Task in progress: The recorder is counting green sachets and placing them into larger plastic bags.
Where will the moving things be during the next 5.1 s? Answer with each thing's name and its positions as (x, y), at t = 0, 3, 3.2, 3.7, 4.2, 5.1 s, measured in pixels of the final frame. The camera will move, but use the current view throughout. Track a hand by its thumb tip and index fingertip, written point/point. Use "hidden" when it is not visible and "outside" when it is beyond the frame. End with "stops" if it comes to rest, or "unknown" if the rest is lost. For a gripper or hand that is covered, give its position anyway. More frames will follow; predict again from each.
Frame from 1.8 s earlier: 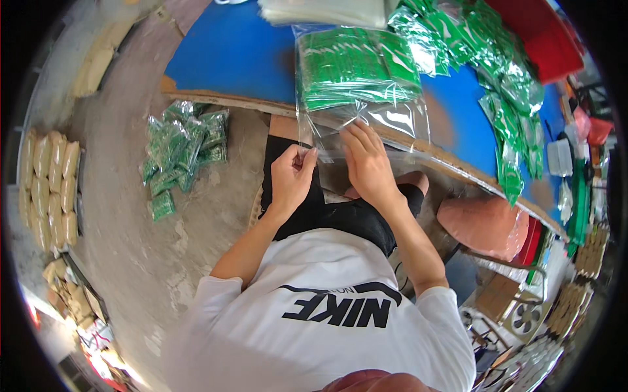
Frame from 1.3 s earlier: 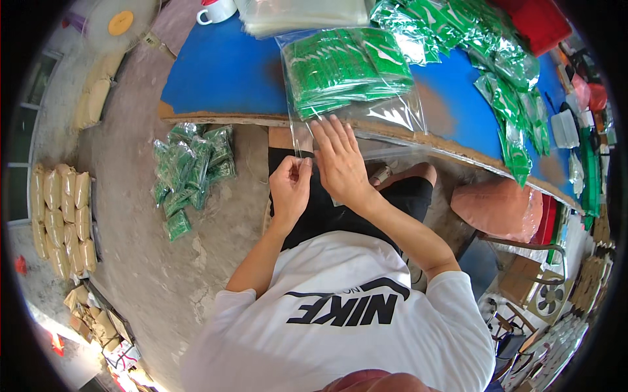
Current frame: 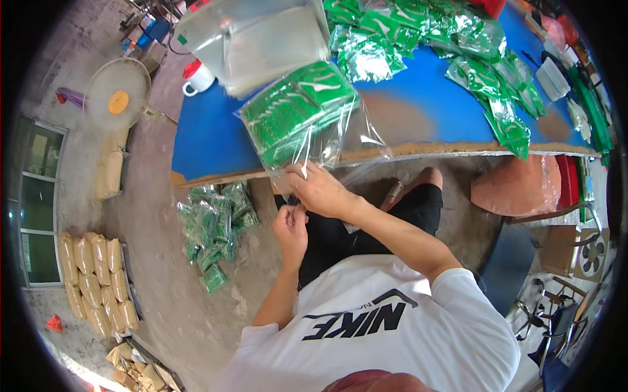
clear plastic bag filled with green sachets: (300, 118) (313, 107) (313, 107) (311, 118) (288, 76) (293, 109)
left hand: (300, 206)/(302, 215) (95, 286)/(104, 245) (237, 154)/(242, 145) (279, 184)/(282, 179) (181, 68)/(190, 65) (199, 118)/(214, 122)
right hand: (296, 189)/(288, 178) (555, 165)/(585, 149) (417, 124)/(410, 113) (395, 146)/(388, 139) outside (361, 60)/(362, 80)

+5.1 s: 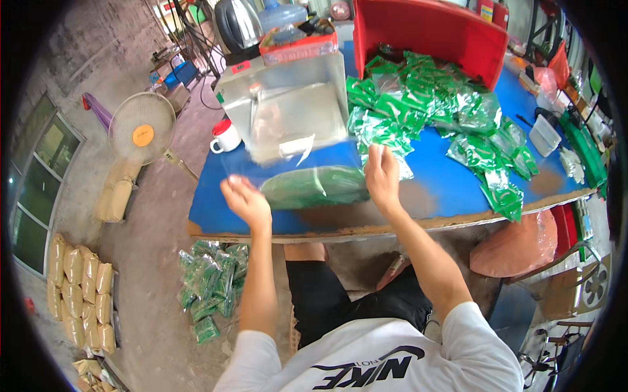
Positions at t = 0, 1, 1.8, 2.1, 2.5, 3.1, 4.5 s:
clear plastic bag filled with green sachets: (312, 184) (318, 215) (308, 259) (249, 332) hidden hidden hidden
pile of loose green sachets: (432, 113) (432, 113) (432, 113) (432, 113) (432, 113) (425, 108) (438, 126)
left hand: (226, 178)/(239, 185) (262, 186)/(242, 177) (254, 258)/(275, 249) (247, 305)/(265, 297) (193, 293)/(208, 290) (396, 183)/(385, 151) (406, 141)/(387, 110)
right hand: (374, 144)/(373, 162) (345, 175)/(354, 165) (331, 233)/(337, 223) (363, 280)/(364, 273) (385, 178)/(391, 150) (397, 73)/(412, 54) (472, 155)/(501, 156)

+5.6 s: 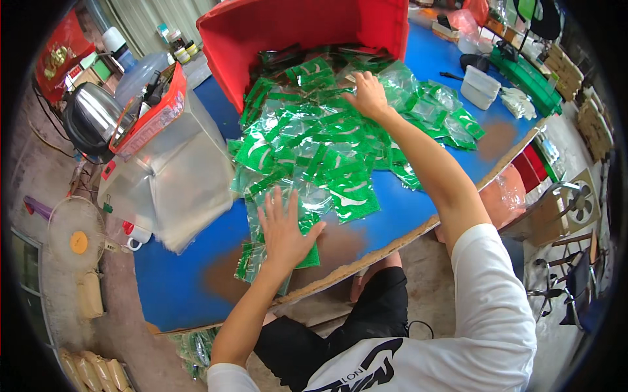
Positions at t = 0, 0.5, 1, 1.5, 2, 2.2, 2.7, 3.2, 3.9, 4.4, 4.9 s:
stack of green sachets: hidden hidden (256, 274) (266, 307) (263, 303) (265, 306) (256, 315) (258, 318) (236, 319) (250, 309) (261, 303)
green sachet: hidden hidden (292, 244) (292, 272) hidden hidden hidden hidden hidden hidden hidden
green sachet: hidden hidden hidden hidden (271, 231) (266, 255) hidden hidden hidden hidden hidden
green sachet: hidden hidden hidden hidden hidden hidden (277, 229) (277, 248) hidden hidden hidden
green sachet: hidden hidden hidden hidden hidden hidden hidden (258, 224) (263, 226) (258, 245) (267, 266)
left hand: (320, 225)/(290, 191) (285, 252)/(254, 224) (256, 317)/(274, 316) (275, 322)/(275, 314) (276, 315)/(273, 302) (274, 316)/(272, 303) (268, 327)/(262, 314) (272, 327)/(261, 316) (255, 334)/(239, 318) (264, 322)/(260, 308) (271, 321)/(268, 308)
right hand: (341, 103)/(353, 77) (335, 190)/(341, 149) (284, 308)/(266, 267) (313, 292)/(300, 279) (280, 265)/(280, 242) (297, 293)/(280, 263) (277, 301)/(263, 270) (287, 292)/(270, 258) (271, 271)/(266, 239) (275, 286)/(265, 263) (302, 305)/(290, 286)

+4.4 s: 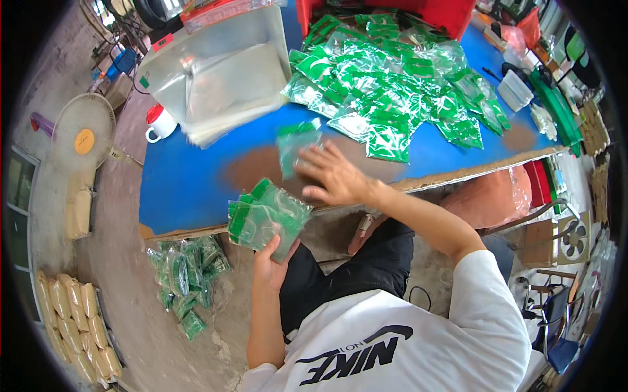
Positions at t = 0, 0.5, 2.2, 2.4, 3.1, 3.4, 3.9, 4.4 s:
stack of green sachets: (267, 219) (281, 213) (293, 260) (311, 263) (274, 223) (273, 226) (298, 199) (295, 145)
green sachet: (299, 148) (303, 172) hidden hidden hidden hidden hidden hidden
green sachet: (388, 141) (388, 141) (329, 193) (322, 229) hidden hidden hidden hidden
green sachet: hidden hidden (370, 153) (370, 153) (370, 153) (334, 170) (347, 183) hidden
left hand: (279, 234)/(276, 221) (288, 235)/(285, 222) (285, 262)/(280, 244) (296, 253)/(297, 241) (276, 250)/(269, 234) (275, 246)/(271, 231) (293, 231)/(288, 202) (306, 171)/(281, 135)
right hand: (307, 192)/(301, 168) (330, 220)/(321, 197) (332, 221)/(327, 196) (316, 210)/(309, 215) (321, 212)/(306, 200) (330, 200)/(325, 170) (337, 138)/(317, 158) (312, 166)/(320, 121)

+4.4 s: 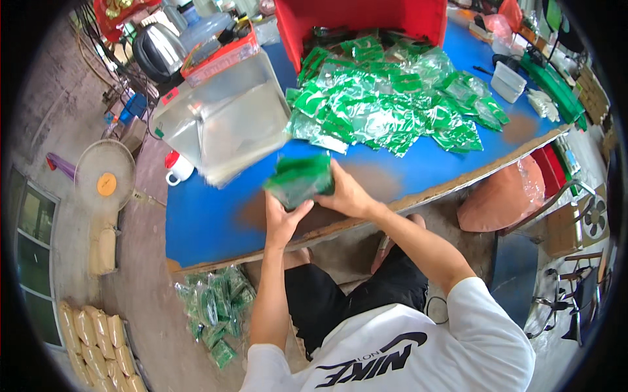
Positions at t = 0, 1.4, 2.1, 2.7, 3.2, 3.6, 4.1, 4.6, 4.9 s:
stack of green sachets: (300, 180) (296, 244) (297, 248) (307, 245) (299, 249) (298, 253) (290, 250) (299, 261) (307, 245)
green sachet: hidden hidden (322, 174) (320, 221) hidden hidden hidden hidden hidden
green sachet: hidden hidden hidden (341, 157) (305, 196) (305, 230) hidden hidden hidden
green sachet: hidden hidden (378, 160) (378, 160) (378, 160) (378, 160) (378, 163) (330, 207) (324, 222)
left hand: (312, 203)/(287, 173) (305, 259)/(299, 247) (306, 265)/(304, 251) (314, 271)/(307, 251) (301, 268)/(302, 254) (298, 277)/(298, 261) (300, 274)/(289, 260) (298, 291)/(313, 262) (304, 277)/(311, 256)
right hand: (318, 198)/(320, 156) (334, 156)/(342, 123) (330, 227)/(319, 202) (320, 199)/(320, 185) (332, 214)/(326, 187) (335, 226)/(328, 205) (356, 196)/(370, 159) (356, 210)/(357, 205) (344, 231)/(345, 221)

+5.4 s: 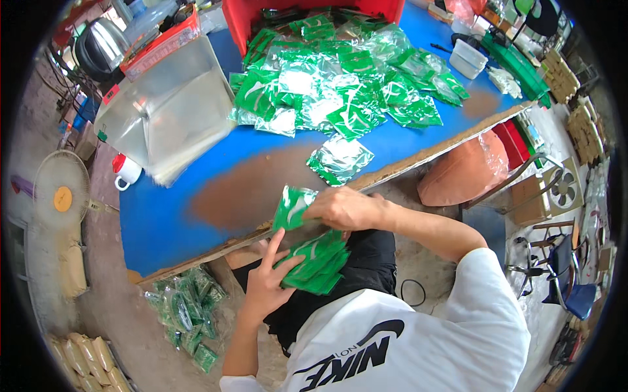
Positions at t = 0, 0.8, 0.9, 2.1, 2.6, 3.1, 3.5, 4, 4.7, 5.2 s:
stack of green sachets: (314, 263) (268, 226) (268, 225) (265, 237) (269, 225) (267, 230) (259, 240) (258, 244) (242, 243) (248, 240)
green sachet: (339, 160) (284, 200) (286, 197) hidden hidden hidden hidden hidden hidden hidden
green sachet: hidden hidden hidden (305, 131) (298, 170) (281, 192) hidden hidden hidden hidden
green sachet: hidden hidden hidden hidden (279, 122) (279, 122) (260, 171) hidden hidden hidden
green sachet: hidden hidden hidden hidden (257, 97) (257, 97) (257, 97) (267, 110) hidden hidden
left hand: (296, 278)/(301, 253) (271, 252)/(276, 235) (272, 252)/(275, 239) (267, 271)/(274, 251) (272, 258)/(274, 238) (273, 265)/(276, 240) (262, 274)/(264, 249) (270, 272)/(261, 253) (268, 260)/(258, 245) (279, 259)/(264, 243)
right hand: (324, 222)/(308, 216) (303, 150)/(317, 145) (329, 127)/(346, 117) (305, 147)/(313, 125) (309, 172)/(304, 161) (301, 201)/(293, 190) (290, 210)/(280, 187) (281, 101)/(288, 103) (253, 214)/(242, 222) (255, 222)/(248, 220)

